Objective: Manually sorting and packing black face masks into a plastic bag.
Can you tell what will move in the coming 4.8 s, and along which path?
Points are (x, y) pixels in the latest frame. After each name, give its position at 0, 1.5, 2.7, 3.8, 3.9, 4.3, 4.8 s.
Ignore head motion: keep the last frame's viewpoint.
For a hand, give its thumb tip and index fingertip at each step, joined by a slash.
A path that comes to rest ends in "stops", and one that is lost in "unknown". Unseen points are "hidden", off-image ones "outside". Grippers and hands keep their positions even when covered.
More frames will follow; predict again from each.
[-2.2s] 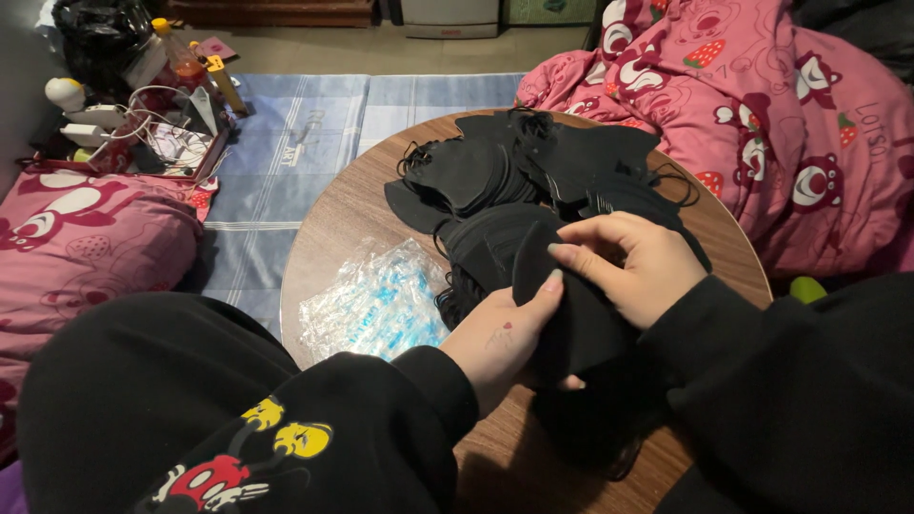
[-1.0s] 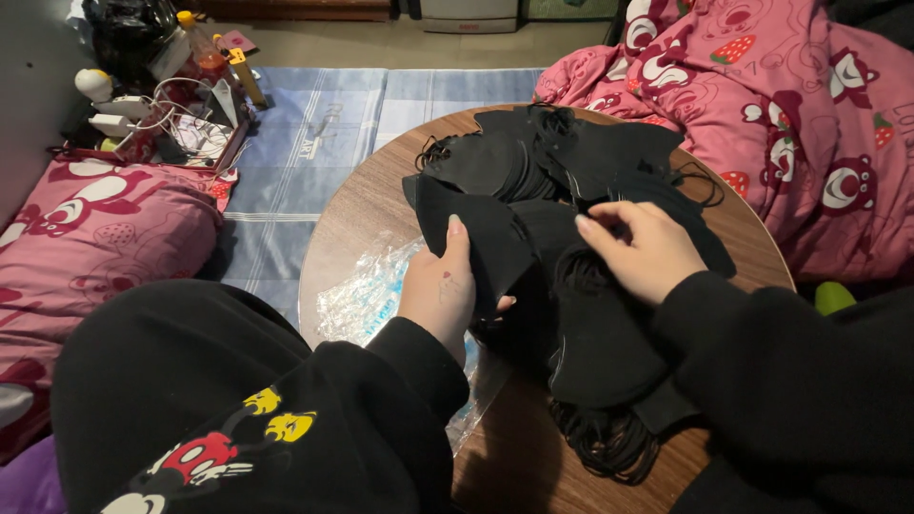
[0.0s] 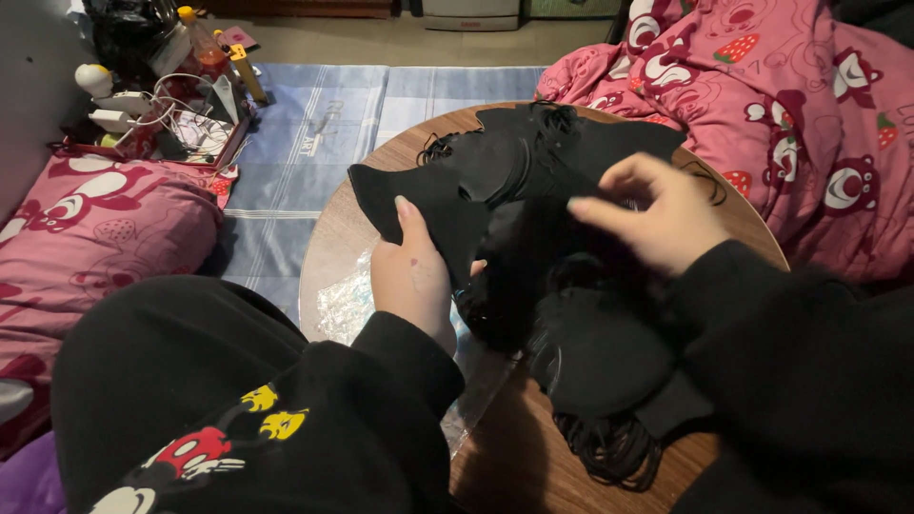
stack of black face masks: (428, 214) (480, 233) (501, 242) (562, 272) (563, 272) (567, 287) (510, 242)
black face mask: (550, 236) (596, 260) (568, 246) hidden hidden hidden hidden
left hand: (410, 179)/(418, 215) (453, 209)/(481, 230) (511, 225)/(526, 264) (569, 244)/(573, 280) (570, 244)/(576, 283) (579, 270)/(575, 312) (496, 206)/(501, 251)
right hand: (581, 213)/(602, 191) (621, 284)/(637, 245) (609, 215)/(611, 195) (570, 224)/(563, 194) (571, 225)/(563, 196) (544, 245)/(523, 213) (593, 253)/(592, 228)

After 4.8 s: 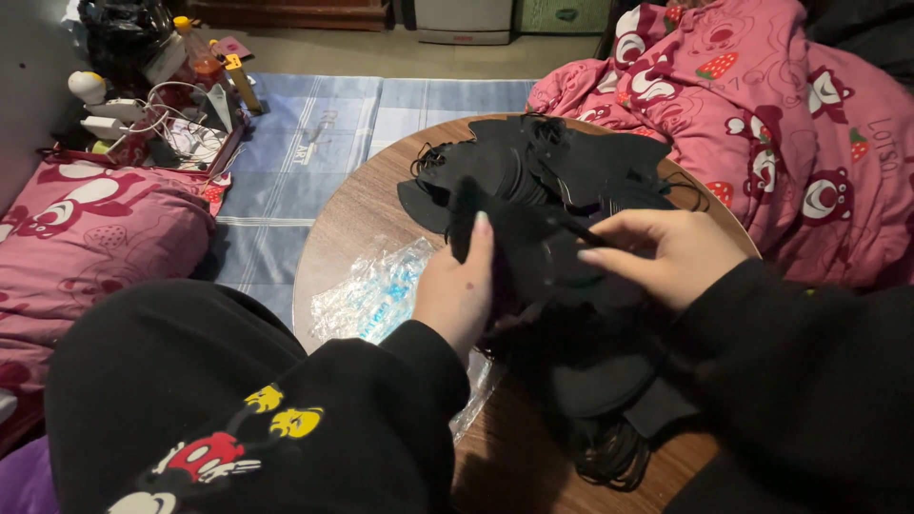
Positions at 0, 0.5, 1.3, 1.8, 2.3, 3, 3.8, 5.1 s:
stack of black face masks: (507, 250) (504, 251) (508, 251) (506, 248) (505, 246) (503, 239) (568, 276) (535, 272)
black face mask: hidden (596, 273) (596, 273) (596, 273) (596, 269) (619, 233) hidden hidden
left hand: (493, 214)/(498, 258) (496, 213)/(501, 253) (501, 212)/(510, 257) (496, 215)/(504, 254) (494, 214)/(501, 252) (488, 211)/(509, 253) (564, 252)/(581, 291) (524, 231)/(523, 269)
right hand: (587, 261)/(586, 237) (621, 288)/(633, 248) (621, 288)/(637, 246) (619, 286)/(639, 240) (619, 286)/(637, 246) (645, 185)/(639, 179) (579, 230)/(567, 197) (588, 272)/(580, 219)

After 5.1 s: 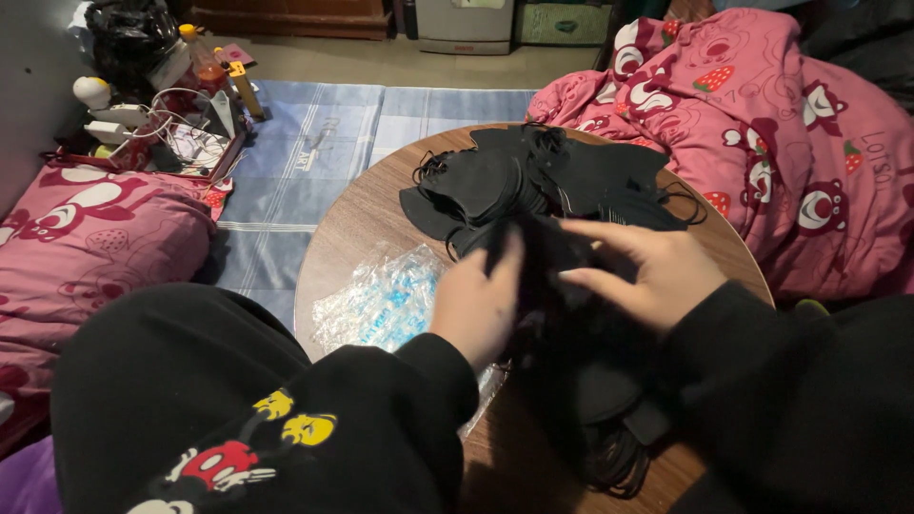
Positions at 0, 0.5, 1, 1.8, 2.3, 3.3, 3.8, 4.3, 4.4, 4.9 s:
stack of black face masks: (531, 278) (502, 249) (508, 256) (511, 255) (503, 250) (559, 288) (561, 292) (558, 289) stops
black face mask: hidden (593, 277) (595, 275) (650, 192) (582, 252) hidden hidden hidden hidden hidden
left hand: (521, 238)/(519, 276) (480, 217)/(495, 256) (501, 264)/(510, 249) (497, 276)/(502, 249) (511, 230)/(529, 270) (585, 252)/(585, 306) (572, 268)/(566, 309) (540, 307)/(543, 287) (541, 308)/(542, 287) (547, 300)/(538, 303)
right hand: (583, 279)/(575, 227) (612, 293)/(625, 253) (613, 297)/(638, 257) (680, 178)/(672, 189) (607, 232)/(608, 223) (566, 251)/(563, 219) (569, 256)/(565, 229) (535, 265)/(551, 223) (533, 266)/(548, 228) (535, 272)/(546, 232)

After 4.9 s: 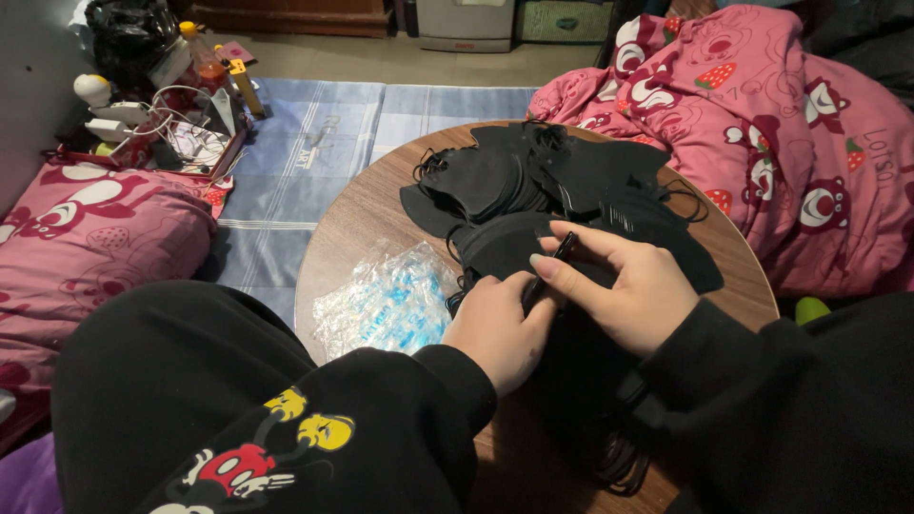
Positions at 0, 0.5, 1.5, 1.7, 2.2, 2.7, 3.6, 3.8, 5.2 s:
stack of black face masks: (554, 288) (539, 259) (497, 253) (488, 250) (508, 265) (563, 278) (558, 293) (557, 292) (506, 252)
black face mask: hidden hidden (598, 266) (599, 253) (588, 239) hidden hidden hidden hidden
left hand: (549, 298)/(539, 300) (506, 207)/(516, 280) (464, 198)/(490, 254) (452, 194)/(490, 247) (493, 218)/(559, 261) (585, 243)/(581, 296) (576, 300)/(560, 335) (566, 298)/(557, 334) (483, 213)/(495, 262)
right hand: (536, 269)/(548, 229) (576, 267)/(578, 238) (618, 291)/(636, 260) (620, 253)/(638, 245) (619, 219)/(623, 198) (579, 238)/(567, 208) (555, 283)/(535, 244) (553, 288)/(532, 240) (612, 296)/(631, 249)

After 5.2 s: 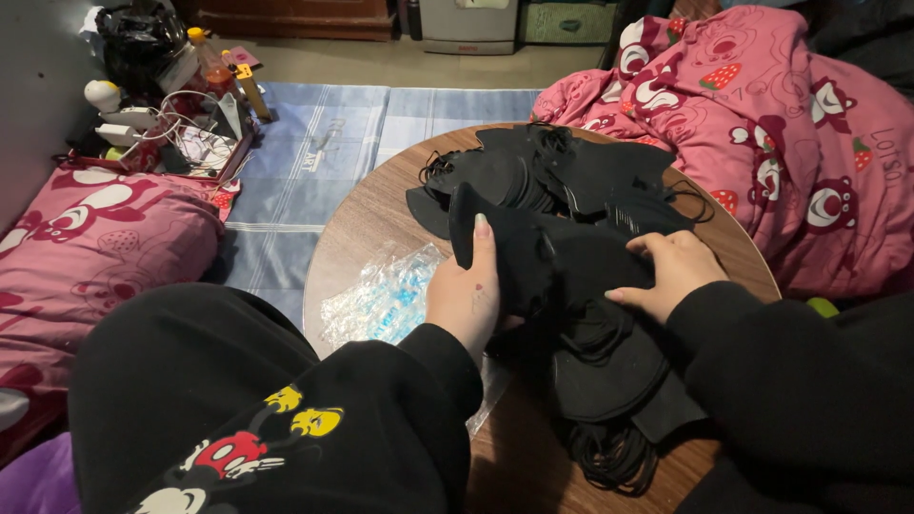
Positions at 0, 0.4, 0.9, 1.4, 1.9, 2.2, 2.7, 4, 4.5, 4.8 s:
stack of black face masks: (507, 253) (505, 253) (506, 254) (506, 254) (505, 251) (488, 246) (493, 240) (575, 292) (564, 286) (561, 274)
black face mask: (597, 267) (597, 267) (597, 267) (597, 267) (596, 264) (593, 262) (600, 237) hidden hidden hidden
left hand: (484, 214)/(497, 263) (486, 213)/(494, 259) (484, 213)/(494, 260) (490, 214)/(499, 263) (493, 212)/(500, 261) (460, 202)/(478, 253) (475, 204)/(501, 246) (574, 282)/(563, 317) (557, 294)/(543, 293) (549, 295)/(540, 268)
right hand: (616, 296)/(634, 249) (616, 297)/(636, 254) (613, 297)/(636, 251) (610, 297)/(636, 247) (611, 296)/(635, 256) (620, 278)/(646, 234) (646, 191)/(653, 183) (577, 236)/(579, 190) (555, 266)/(553, 199) (560, 257)/(570, 199)

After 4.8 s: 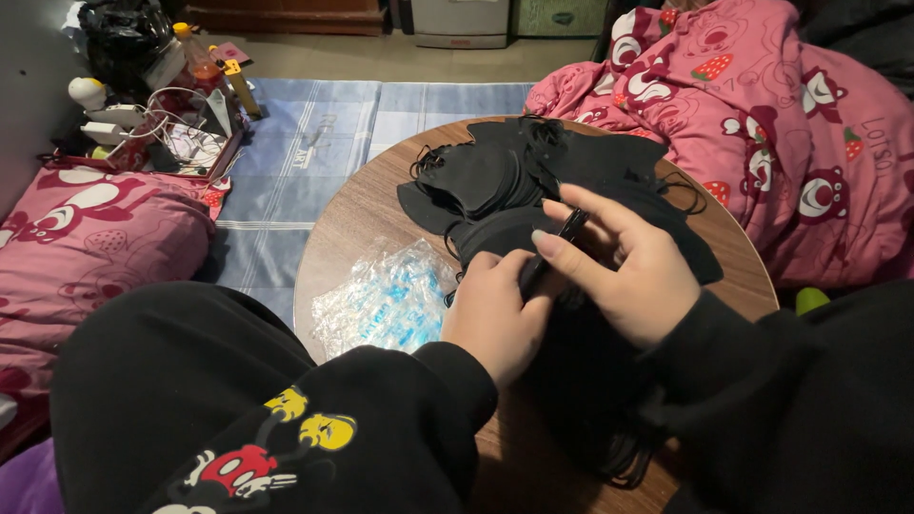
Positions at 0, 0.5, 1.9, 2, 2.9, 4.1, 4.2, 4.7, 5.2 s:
stack of black face masks: (554, 271) (551, 272) (551, 271) (551, 271) (551, 272) (518, 252) (517, 252) (490, 237) (509, 256)
black face mask: hidden hidden hidden hidden hidden (604, 264) (605, 264) (650, 178) (579, 249)
left hand: (543, 292)/(533, 265) (550, 287)/(536, 273) (549, 287)/(534, 283) (549, 288)/(534, 281) (549, 289)/(534, 292) (527, 238)/(530, 284) (525, 237)/(528, 280) (486, 213)/(504, 268) (512, 222)/(559, 265)
right hand: (553, 254)/(563, 195) (547, 256)/(546, 208) (550, 258)/(545, 208) (550, 258)/(545, 208) (549, 259)/(544, 211) (620, 287)/(652, 256) (619, 288)/(653, 261) (691, 173)/(692, 171) (604, 221)/(613, 190)

